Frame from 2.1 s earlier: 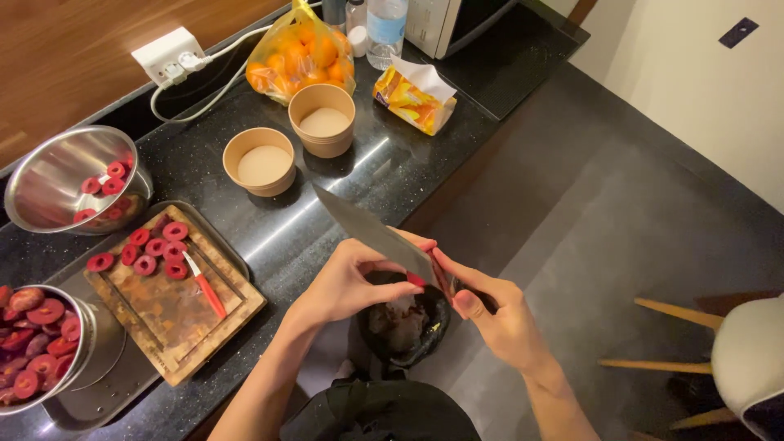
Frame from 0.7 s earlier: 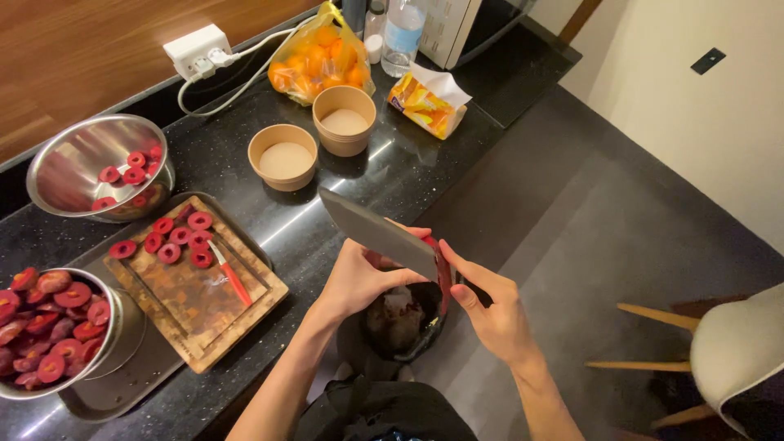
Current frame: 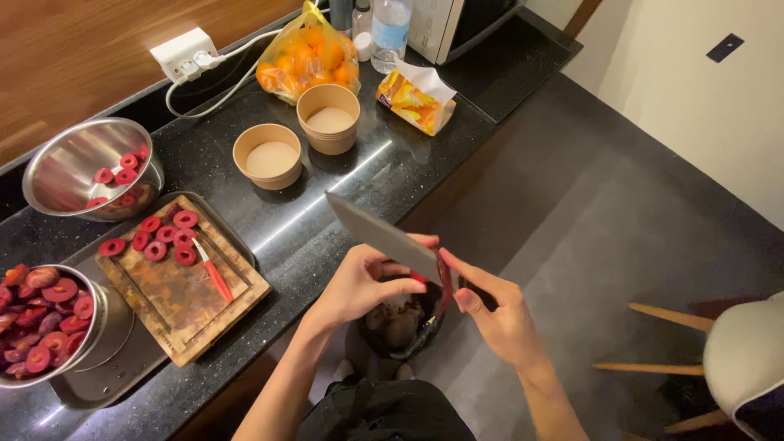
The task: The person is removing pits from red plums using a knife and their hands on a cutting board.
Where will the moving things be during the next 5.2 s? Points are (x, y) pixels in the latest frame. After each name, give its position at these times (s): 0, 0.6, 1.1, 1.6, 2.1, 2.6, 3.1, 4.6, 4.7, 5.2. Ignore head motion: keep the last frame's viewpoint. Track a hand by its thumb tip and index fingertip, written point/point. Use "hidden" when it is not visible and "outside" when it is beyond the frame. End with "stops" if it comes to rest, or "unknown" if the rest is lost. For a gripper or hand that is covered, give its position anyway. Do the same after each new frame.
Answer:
red plum half: (423, 268) (433, 256) (433, 264) (437, 254) (439, 262) (441, 245) (442, 252) (440, 251) (440, 253) (441, 244)
left hand: (419, 287)/(430, 248) (431, 280)/(433, 239) (430, 288)/(440, 241) (431, 281)/(438, 238) (436, 287)/(447, 240) (437, 273)/(436, 234) (437, 274)/(440, 237) (432, 277)/(437, 239) (434, 276)/(439, 239) (435, 262)/(441, 237)
right hand: (457, 293)/(449, 254) (458, 294)/(456, 251) (464, 295)/(458, 253) (463, 297)/(458, 250) (470, 292)/(461, 252) (461, 293)/(463, 246) (469, 290)/(464, 245) (467, 295)/(462, 246) (468, 290)/(463, 246) (455, 292)/(466, 235)

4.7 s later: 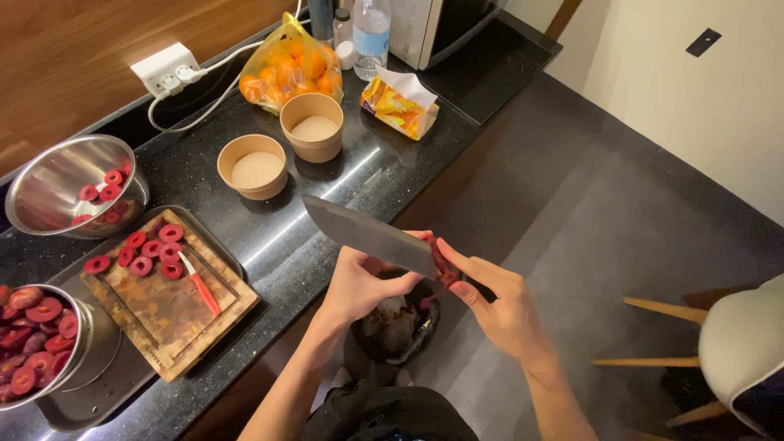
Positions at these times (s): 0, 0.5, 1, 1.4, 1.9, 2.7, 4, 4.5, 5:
large kitchen knife: (390, 246) (387, 248) (392, 245) (393, 243) (394, 246) (397, 246) (393, 241) (392, 232) (423, 223)
red plum half: (424, 250) (425, 242) (425, 245) (429, 240) (427, 246) (423, 255) (422, 248) (422, 251) (378, 230)
left hand: (418, 273)/(422, 236) (419, 259)/(425, 235) (414, 275)/(424, 235) (418, 258)/(426, 226) (416, 277)/(424, 239) (413, 277)/(422, 246) (416, 267)/(420, 242) (418, 270)/(419, 237) (363, 235)/(374, 211)
right hand: (451, 285)/(445, 242) (438, 289)/(447, 231) (449, 287)/(445, 239) (446, 284)/(447, 239) (448, 284)/(448, 241) (445, 290)/(445, 246) (447, 283)/(444, 243) (446, 278)/(443, 242) (439, 272)/(437, 239)

